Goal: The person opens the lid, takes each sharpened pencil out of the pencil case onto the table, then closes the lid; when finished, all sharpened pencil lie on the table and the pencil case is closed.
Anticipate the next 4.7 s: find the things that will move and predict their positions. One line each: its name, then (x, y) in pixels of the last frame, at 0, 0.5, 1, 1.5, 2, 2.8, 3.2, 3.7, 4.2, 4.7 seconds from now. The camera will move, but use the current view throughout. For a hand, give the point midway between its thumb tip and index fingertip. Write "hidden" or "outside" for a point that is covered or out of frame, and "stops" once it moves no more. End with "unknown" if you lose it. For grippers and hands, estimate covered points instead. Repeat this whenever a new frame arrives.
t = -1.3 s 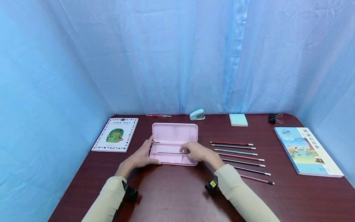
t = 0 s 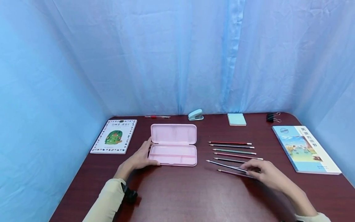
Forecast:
dark blue pencil: (232, 167) (246, 185) (247, 186) (254, 186) stops
right hand: (245, 169) (259, 184) (260, 185) (251, 175) (211, 143) (196, 131) (195, 140) (195, 150) unknown

